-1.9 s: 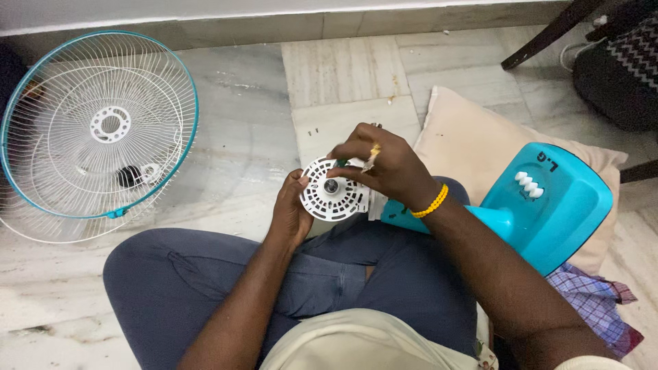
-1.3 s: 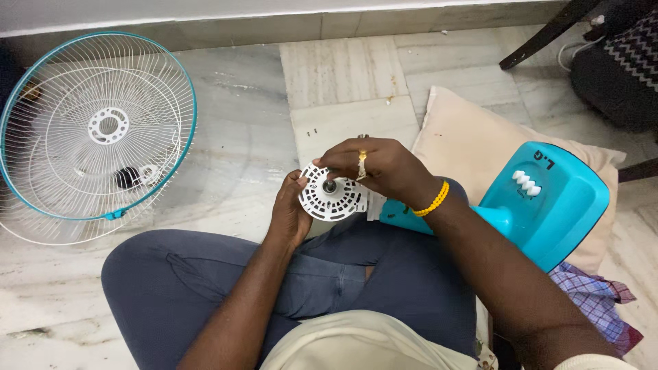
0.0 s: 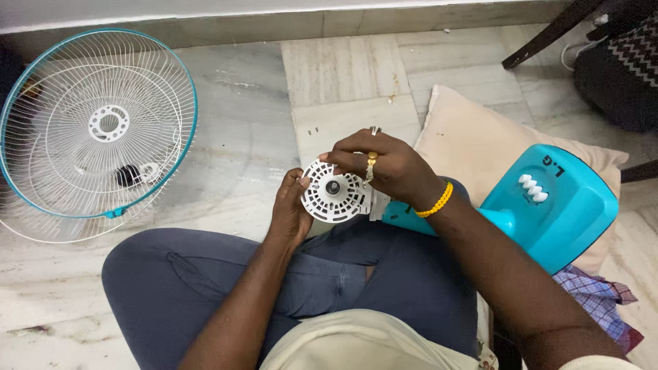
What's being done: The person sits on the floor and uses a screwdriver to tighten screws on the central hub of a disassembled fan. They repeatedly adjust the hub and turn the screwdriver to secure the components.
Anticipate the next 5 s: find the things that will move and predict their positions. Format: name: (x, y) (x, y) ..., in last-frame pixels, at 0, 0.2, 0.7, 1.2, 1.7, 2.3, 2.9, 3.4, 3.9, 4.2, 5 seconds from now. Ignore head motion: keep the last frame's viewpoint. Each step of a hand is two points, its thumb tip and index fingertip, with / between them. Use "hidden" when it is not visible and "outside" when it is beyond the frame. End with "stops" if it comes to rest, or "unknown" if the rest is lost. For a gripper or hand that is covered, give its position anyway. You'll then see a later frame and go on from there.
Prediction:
right hand: (337, 176)/(325, 161) (338, 177)/(334, 160) (341, 178)/(334, 164) (346, 183)/(340, 167) (348, 180)/(337, 165) (339, 181)/(338, 163) (335, 185)/(336, 162) (336, 188)/(340, 167) (337, 177)/(334, 165) (336, 187)/(333, 168) (352, 178)/(329, 164)

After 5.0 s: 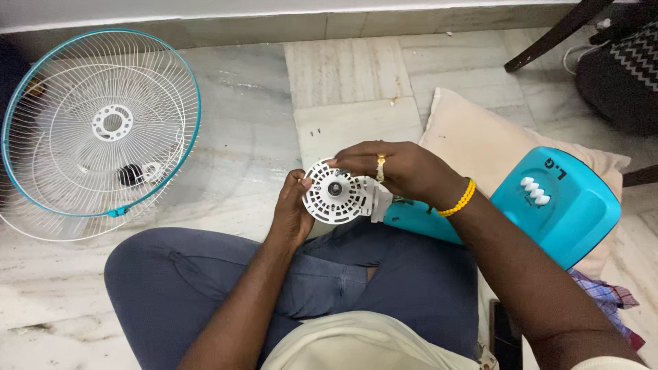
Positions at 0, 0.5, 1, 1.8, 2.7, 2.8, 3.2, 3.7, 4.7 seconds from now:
green-handled screwdriver: (342, 173) (344, 171) (350, 167) (349, 172) (362, 138) (383, 113) (341, 112) (327, 124) (345, 105)
small metal screw: (319, 131) (319, 131) (319, 131) (319, 131) (319, 131) (319, 131) (319, 131) (321, 124) (325, 110)
right hand: (355, 178)/(333, 164) (358, 175)/(336, 162) (347, 183)/(343, 159) (351, 180)/(344, 165) (371, 130)/(371, 125) (398, 88)/(395, 86) (336, 124)/(339, 118) (329, 134)/(331, 130) (328, 117)/(327, 111)

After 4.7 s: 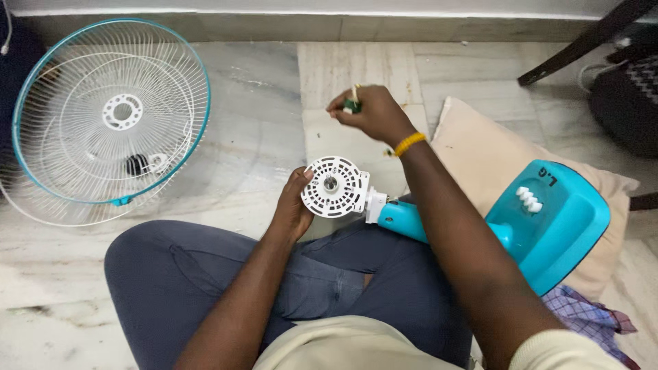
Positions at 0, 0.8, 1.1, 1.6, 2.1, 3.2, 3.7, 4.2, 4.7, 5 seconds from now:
turquoise fan body with white motor hub: (499, 235) (498, 247) (495, 243) (498, 238) (498, 249) (490, 252) (490, 255) (493, 252) (498, 248) (501, 250)
green-handled screwdriver: (352, 106) (388, 198) (415, 178) (415, 169) (423, 169) (378, 214) (373, 217) (377, 222) (378, 214) (382, 217)
small metal screw: (329, 111) (353, 196) hidden hidden hidden hidden hidden hidden hidden hidden
right hand: (335, 117)/(334, 110) (366, 201)/(367, 191) (387, 171)/(391, 167) (396, 177)/(394, 178) (397, 172)/(396, 172) (359, 210)/(360, 203) (358, 209)/(354, 199) (364, 217)/(360, 202) (366, 212)/(362, 200) (369, 213)/(365, 201)

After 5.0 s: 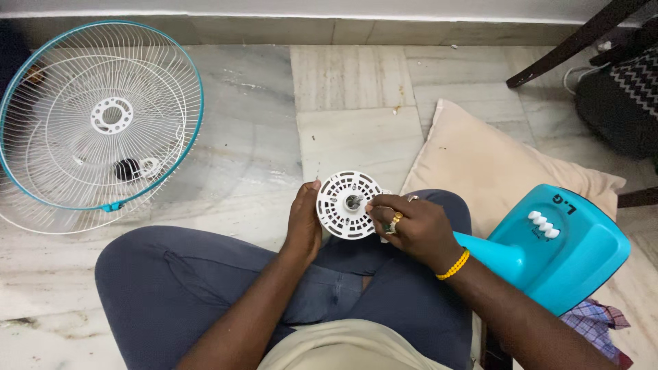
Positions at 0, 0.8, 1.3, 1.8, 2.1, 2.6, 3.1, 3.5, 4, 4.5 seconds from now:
left hand: (314, 182)/(325, 187) (310, 195)/(309, 185) (314, 192)/(312, 184) (313, 190)/(307, 182) stops

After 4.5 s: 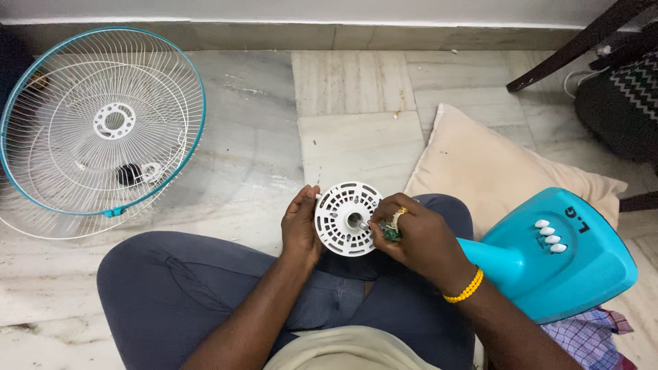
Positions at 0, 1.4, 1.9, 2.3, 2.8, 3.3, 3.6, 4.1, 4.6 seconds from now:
turquoise fan body with white motor hub: (502, 266) (500, 261) (507, 261) (506, 272) (504, 276) (502, 279) stops
green-handled screwdriver: (391, 233) (411, 227) (410, 202) (406, 208) (405, 210) (405, 210) (410, 206) (389, 229) (382, 231)
left hand: (310, 192)/(312, 189) (309, 194)/(312, 191) (309, 195)/(312, 193) (306, 193)/(310, 192) (320, 203)/(331, 184) (314, 204)/(326, 185) stops
right hand: (372, 229)/(376, 217) (386, 221)/(387, 214) (394, 207)/(399, 204) (388, 215)/(394, 213) (388, 216)/(392, 213) (388, 217)/(392, 216) (390, 207)/(393, 202) (369, 227)/(370, 220) (366, 231)/(366, 220)

